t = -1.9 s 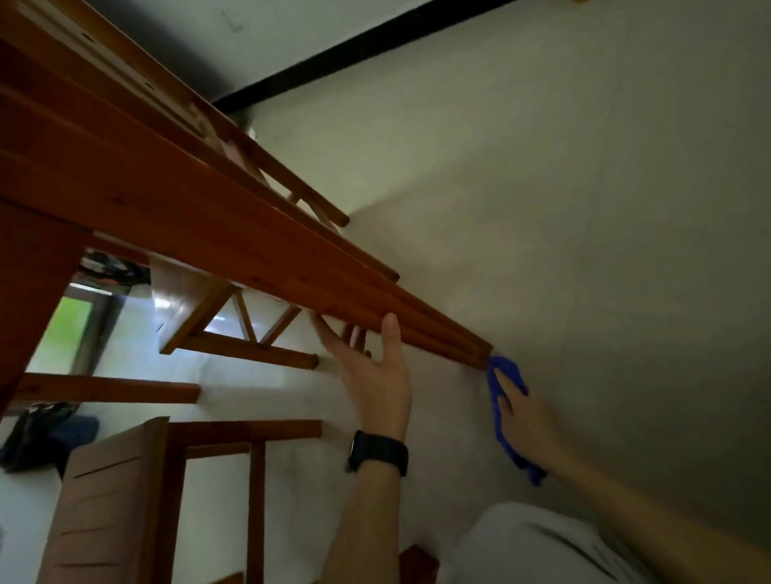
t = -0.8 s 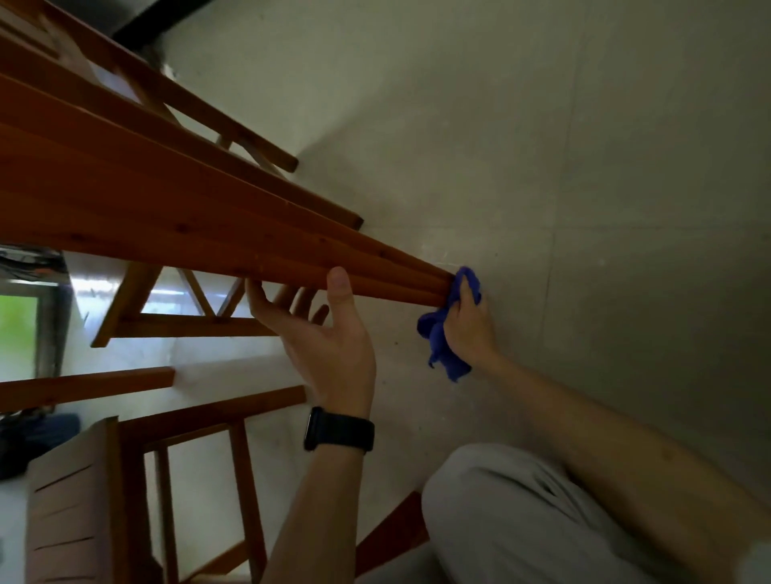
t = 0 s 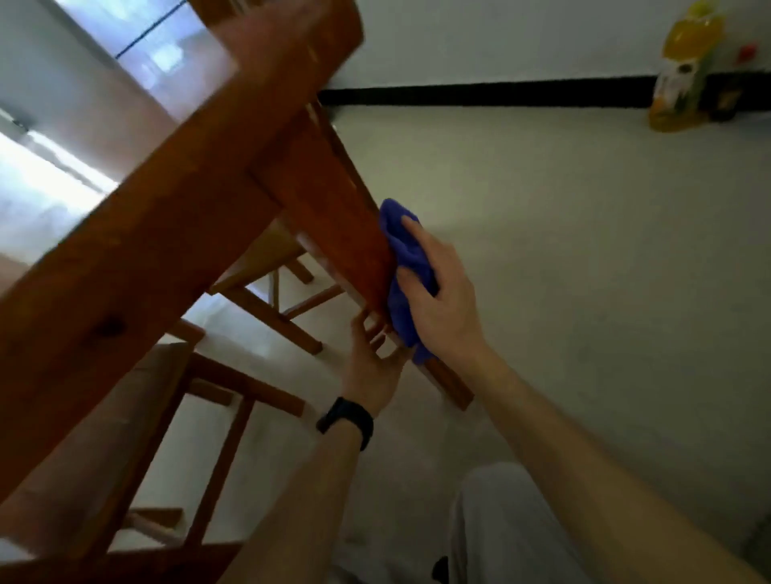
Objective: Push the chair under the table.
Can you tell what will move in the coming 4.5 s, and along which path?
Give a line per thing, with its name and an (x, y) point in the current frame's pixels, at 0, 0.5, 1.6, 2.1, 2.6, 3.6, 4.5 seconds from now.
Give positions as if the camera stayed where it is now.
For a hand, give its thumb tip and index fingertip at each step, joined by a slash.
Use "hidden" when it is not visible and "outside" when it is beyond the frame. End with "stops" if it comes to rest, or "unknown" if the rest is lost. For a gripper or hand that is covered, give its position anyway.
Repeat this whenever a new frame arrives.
blue cleaning cloth: (404, 271) (391, 384) (434, 412) (437, 369) (354, 176) (450, 334) (486, 479)
left hand: (414, 341)/(376, 304) (393, 390)/(372, 372) (430, 395)/(434, 407) (410, 339)/(423, 342) (341, 252)/(289, 223) (410, 328)/(364, 303) (434, 467)/(427, 431)
right hand: (406, 268)/(410, 220) (415, 372)/(393, 391) (411, 314)/(408, 280) (417, 368)/(431, 332) (355, 167)/(337, 115) (453, 334)/(435, 328) (479, 478)/(478, 449)

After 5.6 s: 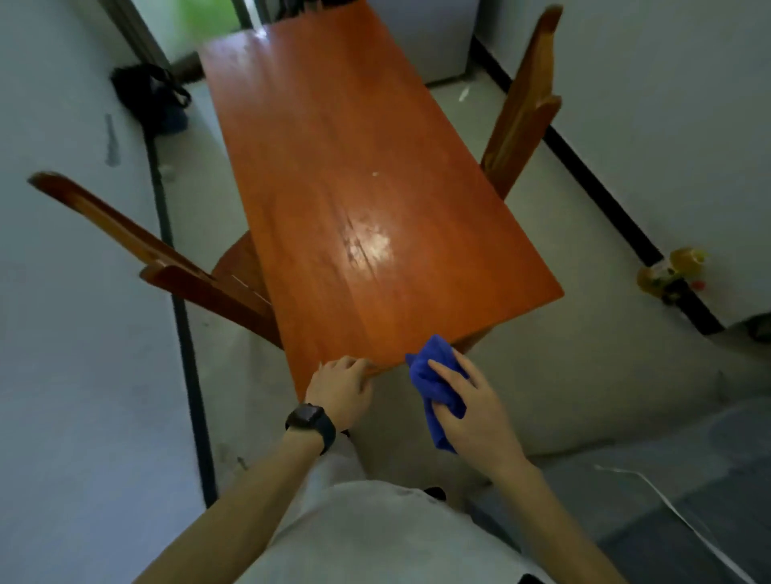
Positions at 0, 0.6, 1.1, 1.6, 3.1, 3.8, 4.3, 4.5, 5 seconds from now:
blue cleaning cloth: (436, 385) (361, 308) (364, 317) stops
wooden slat-back chair: (217, 287) (217, 287) (217, 287) (155, 233) (187, 167) (180, 148) (188, 143) stops
left hand: (370, 377)/(373, 362) (303, 341)/(308, 305) (214, 244)/(225, 228) (97, 190)/(106, 199) (143, 120)/(156, 117) (138, 88)/(166, 93) (166, 92)/(194, 114) (219, 181)/(252, 188) (379, 344)/(418, 324)
right hand: (437, 401)/(430, 362) (338, 328)/(344, 296) (262, 267)/(268, 254) (90, 227)/(122, 213) (151, 155)/(176, 169) (142, 121)/(177, 140) (134, 152)/(163, 160) (189, 257)/(211, 261) (421, 514)/(465, 503)

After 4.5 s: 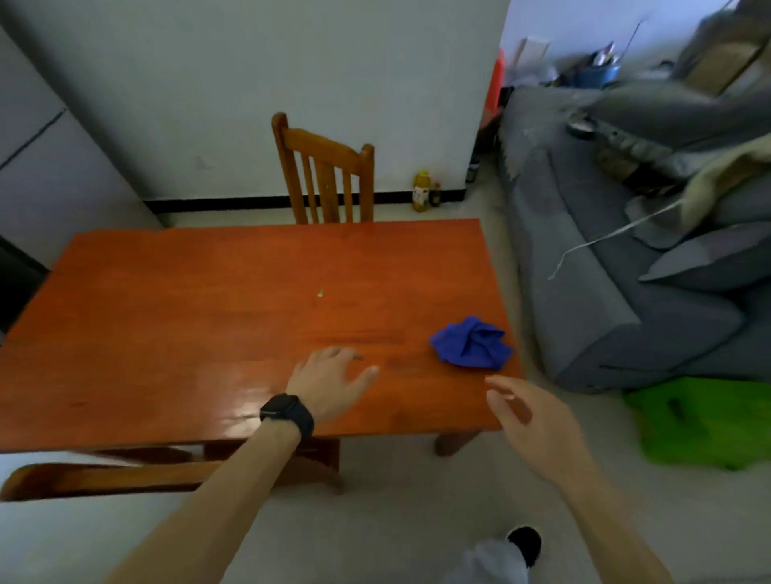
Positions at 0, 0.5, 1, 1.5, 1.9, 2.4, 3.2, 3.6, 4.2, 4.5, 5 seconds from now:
wooden slat-back chair: (325, 175) (325, 175) (325, 175) (325, 175) (325, 175) (325, 175) (309, 171) (286, 181) (271, 193) (265, 192) (263, 201)
left hand: (378, 367)/(366, 358) (575, 280)/(559, 256) (522, 203)/(508, 191) (479, 136)/(467, 130) (410, 100)/(396, 97) (345, 118)/(338, 135) (325, 119)/(338, 145) (294, 127)/(319, 149) (275, 142)/(301, 169) (266, 142)/(297, 171) (266, 152)/(299, 178)
right hand: (488, 395)/(485, 385) (717, 261)/(698, 249) (627, 178)/(614, 170) (555, 110)/(544, 106) (457, 66)/(444, 72) (344, 76)/(329, 81) (286, 113)/(277, 133) (250, 127)/(239, 148) (227, 142)/(218, 166) (228, 134)/(220, 164) (227, 147)/(217, 172)

